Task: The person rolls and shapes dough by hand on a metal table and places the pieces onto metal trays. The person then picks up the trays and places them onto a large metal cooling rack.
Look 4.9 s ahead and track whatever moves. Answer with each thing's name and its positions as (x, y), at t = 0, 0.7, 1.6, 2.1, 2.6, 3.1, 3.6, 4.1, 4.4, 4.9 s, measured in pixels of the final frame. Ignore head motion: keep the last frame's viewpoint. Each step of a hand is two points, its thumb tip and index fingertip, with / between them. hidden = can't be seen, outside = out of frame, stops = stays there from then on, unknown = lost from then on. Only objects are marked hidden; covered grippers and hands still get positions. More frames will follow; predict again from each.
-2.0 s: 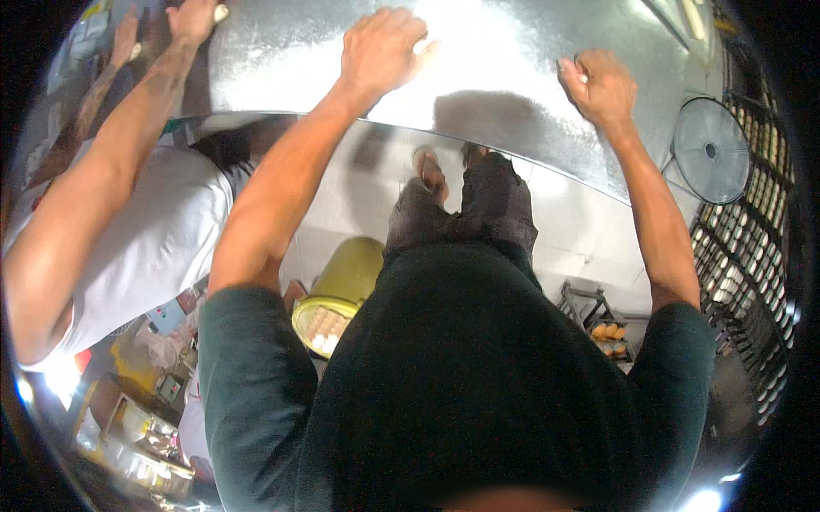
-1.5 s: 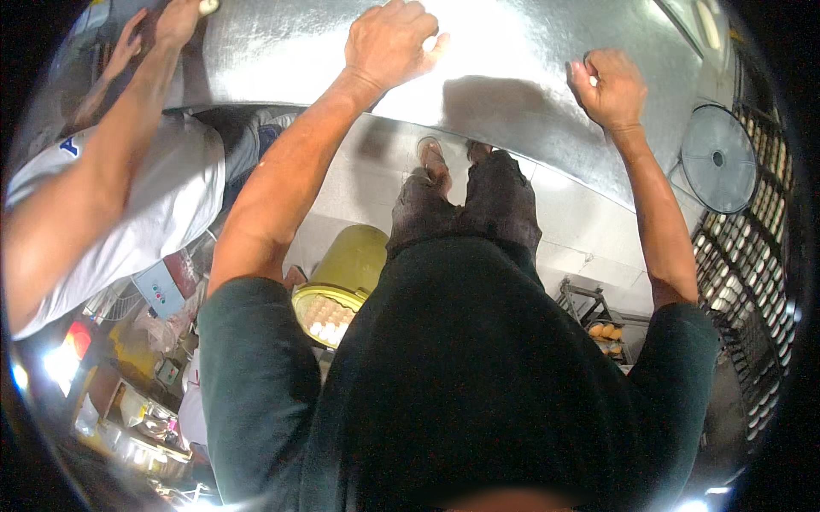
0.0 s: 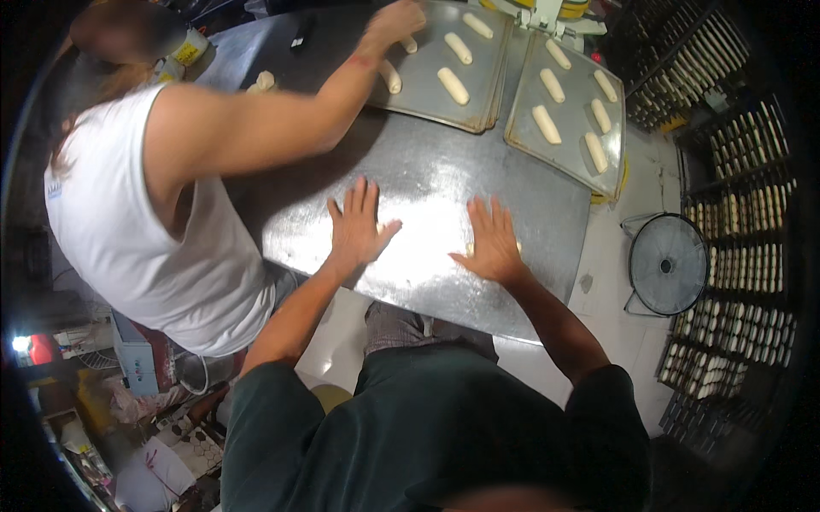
small dough roll: (374, 229) (363, 184) (352, 177) stops
small dough roll: (493, 248) (411, 170) stops
metal tray with six dough rolls: (436, 61) (436, 61) (418, 78) (411, 107) (484, 156) (637, 221) (714, 209) (720, 156) (722, 149) (726, 175)
metal tray with six dough rolls: (570, 109) (570, 109) (570, 109) (576, 124) (573, 118) (568, 109) (590, 124) (598, 134) (640, 135) (684, 111)
left hand: (395, 239)/(375, 197) (361, 163)/(358, 140) (387, 126)/(389, 129) (351, 173)/(364, 163) (394, 231)/(407, 187) (599, 240)/(601, 235) (582, 145)/(577, 140) (588, 188)/(580, 183) (635, 193)/(624, 187) (658, 140)/(658, 145)
right hand: (464, 251)/(478, 208) (433, 158)/(443, 148) (470, 24)/(493, 23) (613, 180)/(609, 183) (597, 94)/(559, 85) (711, 266)/(702, 243) (749, 273)/(745, 263) (751, 205)/(745, 197) (750, 193)/(745, 186) (749, 210)/(744, 207)

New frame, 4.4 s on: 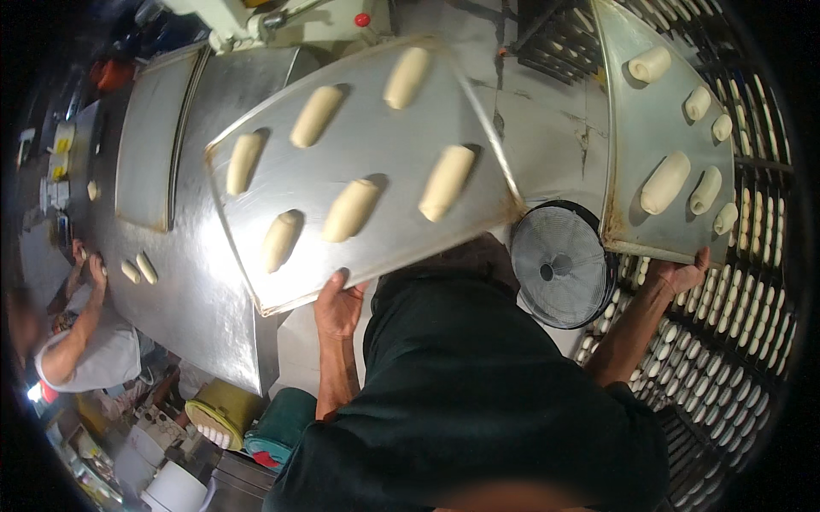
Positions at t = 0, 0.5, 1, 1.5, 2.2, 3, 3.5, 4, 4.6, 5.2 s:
metal tray with six dough rolls: (669, 141) (671, 178) (684, 207) (660, 179) (613, 175) (606, 170) (612, 164) (622, 158) (634, 117) (643, 112)
metal tray with six dough rolls: (352, 173) (567, 71) (666, 88) (653, 111) (638, 104) (651, 113) (665, 123) hidden hidden hidden
left hand: (335, 274)/(338, 255) (498, 128)/(504, 133) (610, 98)/(612, 105) (612, 90)/(608, 97) (604, 80)/(602, 84) (623, 88)/(622, 92) (639, 105)/(636, 107) (654, 126)/(643, 122) (649, 100)/(641, 94) (656, 110)/(653, 108)
right hand: (700, 246)/(695, 224) (694, 259)/(688, 245) (671, 285)/(665, 277) (646, 240)/(633, 236) (600, 234)/(592, 234) (592, 227)/(578, 227) (594, 218)/(583, 215) (596, 195)/(590, 194) (616, 137)/(611, 130) (625, 106)/(620, 101)

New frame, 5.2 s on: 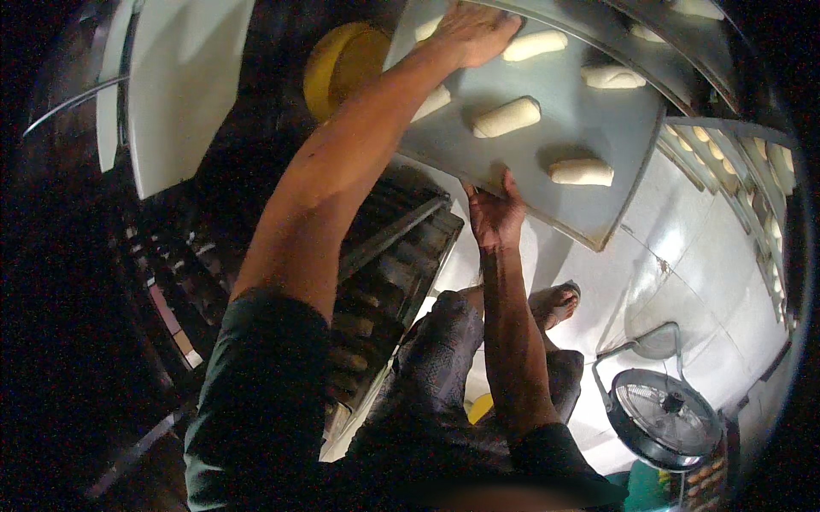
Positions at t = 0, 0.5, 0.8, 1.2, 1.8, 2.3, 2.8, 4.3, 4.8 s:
metal tray with six dough rolls: (525, 102) (539, 82) (537, 66) hidden hidden hidden hidden hidden hidden
round black floor fan: (664, 417) (664, 417) (664, 417) (664, 417) (664, 417) (669, 417) (664, 425) (604, 482) (585, 483)
left hand: (513, 25)/(502, 9) (514, 61)/(498, 20) (511, 79)/(508, 36) (567, 120)/(577, 76) (649, 467)/(665, 448) (698, 438)/(696, 435) (682, 451)/(680, 448) outside outside/(585, 511)
right hand: (506, 173)/(497, 161) (529, 107)/(516, 94) (538, 59)/(523, 49) (531, 85)/(526, 71) (522, 431)/(545, 420) (519, 430)/(523, 425) (514, 425)/(507, 420) (459, 443)/(467, 420) (457, 459)/(452, 449)

